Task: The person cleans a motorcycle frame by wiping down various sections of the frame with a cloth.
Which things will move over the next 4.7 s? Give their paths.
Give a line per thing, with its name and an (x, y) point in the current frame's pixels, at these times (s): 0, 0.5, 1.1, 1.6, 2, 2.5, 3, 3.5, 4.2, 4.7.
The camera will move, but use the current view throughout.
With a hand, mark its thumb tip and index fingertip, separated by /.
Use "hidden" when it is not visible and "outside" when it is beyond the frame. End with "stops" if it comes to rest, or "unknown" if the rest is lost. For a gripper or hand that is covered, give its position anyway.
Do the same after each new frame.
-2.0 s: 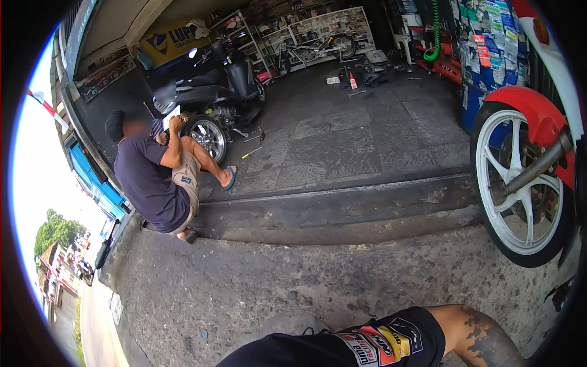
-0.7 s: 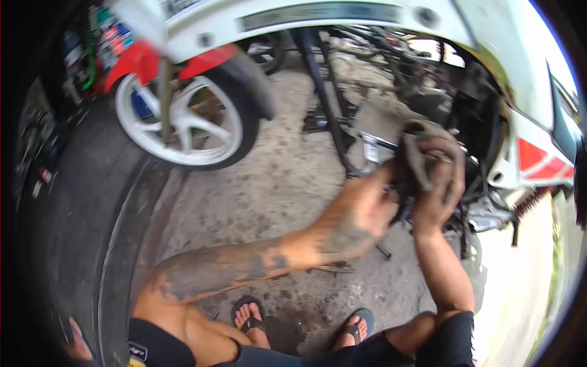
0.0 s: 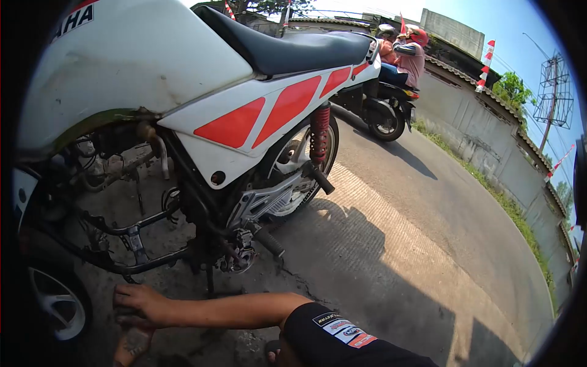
dirty grey-brown cloth: (128, 312) (154, 296) (145, 338) (172, 347) (157, 319) (153, 346) (164, 351) (181, 354) (167, 350) (124, 246)
left hand: (158, 323)/(153, 302) (149, 350)/(148, 323) (149, 340)/(156, 328) (170, 342)/(177, 333) (165, 340)/(171, 329) (154, 347)/(158, 336) (148, 361)/(163, 342) (169, 346)/(179, 340) (159, 347)/(164, 339) (155, 359)/(168, 346)
right hand: (128, 323)/(122, 306) (146, 295)/(146, 288) (152, 356)/(130, 329) (174, 355)/(153, 338) (168, 359)/(143, 339) (165, 363)/(143, 350) (182, 356)/(151, 334) (182, 358)/(144, 329) (170, 349)/(142, 329) (136, 258)/(125, 250)

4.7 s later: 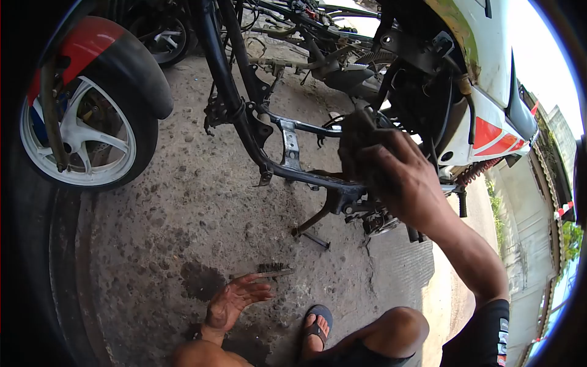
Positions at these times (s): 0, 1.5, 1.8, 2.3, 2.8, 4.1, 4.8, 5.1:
dirty grey-brown cloth: (362, 151) hidden hidden hidden (298, 124) (288, 117) (246, 181) (244, 186)
left hand: (229, 288)/(257, 276) (228, 265)/(246, 262) (221, 268)/(239, 264) (201, 279)/(217, 274) (204, 276)/(220, 274) unknown
right hand: (371, 177)/(365, 158) (306, 114)/(307, 107) (300, 110)/(302, 100) (342, 101)/(342, 97) (299, 130)/(303, 117) (298, 118)/(297, 116) (260, 175)/(272, 174) (257, 177)/(254, 168)

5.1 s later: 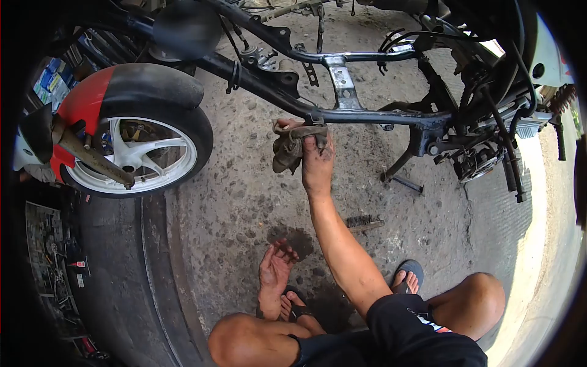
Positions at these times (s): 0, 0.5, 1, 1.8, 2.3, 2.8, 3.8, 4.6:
dirty grey-brown cloth: (293, 147) (301, 147) (317, 164) (292, 166) (316, 83) (308, 72) (300, 167) (325, 89)
right hand: (302, 133)/(302, 122) (300, 144)/(308, 128) (322, 164)/(328, 145) (318, 145)/(305, 146) (330, 77)/(339, 68) (293, 67)/(300, 62) (295, 160)/(298, 150) (317, 101)/(321, 95)

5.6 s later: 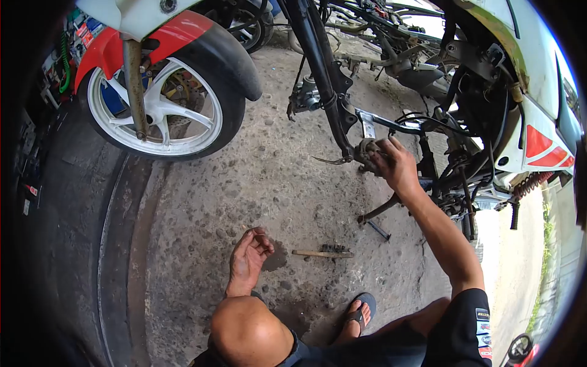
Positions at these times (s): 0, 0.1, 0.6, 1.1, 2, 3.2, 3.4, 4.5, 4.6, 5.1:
dirty grey-brown cloth: (369, 154) (380, 158) (385, 180) (354, 156) (357, 94) (316, 12) (331, 39) (299, 36) (312, 67) (315, 187)
left hand: (250, 233)/(262, 231) (244, 233)/(256, 231) (244, 230)/(255, 228) (256, 230)/(267, 229) (254, 231)/(263, 230) (245, 229)/(255, 227) (239, 231)/(249, 228) (241, 235)/(251, 232) (237, 228)/(249, 224) (305, 150)/(339, 142)
right hand: (374, 153)/(377, 144) (381, 149)/(384, 138) (386, 171)/(390, 158) (351, 143)/(361, 138) (355, 98)/(358, 89) (316, 10)/outside (328, 45)/(321, 32) (310, 70)/(325, 26) (330, 95)/(333, 53) (323, 217)/(335, 157)

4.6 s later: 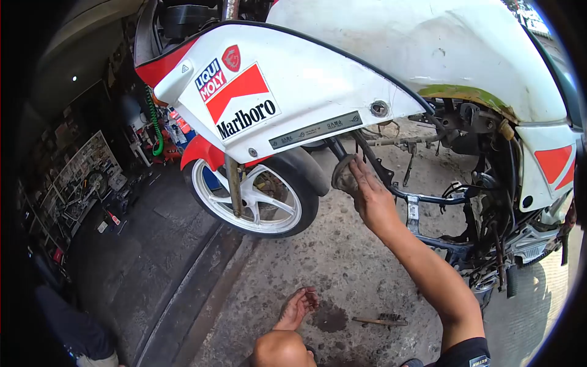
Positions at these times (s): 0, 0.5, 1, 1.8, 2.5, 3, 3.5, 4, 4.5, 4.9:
dirty grey-brown cloth: (345, 175) (347, 254) (357, 261) (350, 269) (402, 238) (386, 257) (370, 269) (357, 302) (356, 299) (385, 248)
left hand: (303, 287)/(314, 286) (340, 230)/(368, 224) (333, 233)/(353, 240) (334, 236)/(357, 249) (366, 248)/(379, 243) (218, 162)/(196, 128) (234, 188)/(227, 158) (323, 7)/outside (408, 63)/(404, 34) (342, 233)/(359, 233)
right hand: (360, 192)/(357, 163) (353, 274)/(359, 234) (388, 253)/(379, 228) (464, 122)/(463, 117) (404, 218)/(401, 206) (383, 242)/(380, 234) (362, 265)/(363, 253) (354, 309)/(351, 298) (353, 306)/(350, 292) (377, 262)/(383, 243)

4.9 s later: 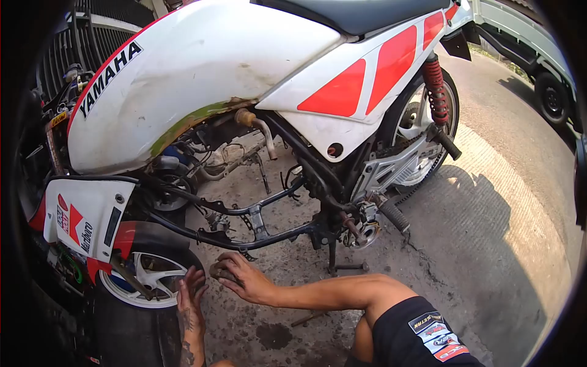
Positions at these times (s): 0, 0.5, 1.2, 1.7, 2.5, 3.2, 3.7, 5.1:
dirty grey-brown cloth: (223, 271) (219, 281) (224, 248) (235, 256) (250, 235) (249, 243) (309, 182) (293, 156)
left hand: (179, 279)/(198, 270) (211, 278)/(228, 266) (183, 245)/(197, 228) (229, 258)/(238, 243) (228, 257)/(255, 246) (253, 322)/(280, 313) (252, 331)/(273, 325) (245, 332)/(257, 324)
right hand: (223, 284)/(220, 268) (211, 286)/(207, 267) (201, 270)/(192, 238) (238, 268)/(225, 245) (251, 231)/(254, 217) (250, 241)/(244, 232) (307, 184)/(310, 178) (296, 160)/(298, 159)

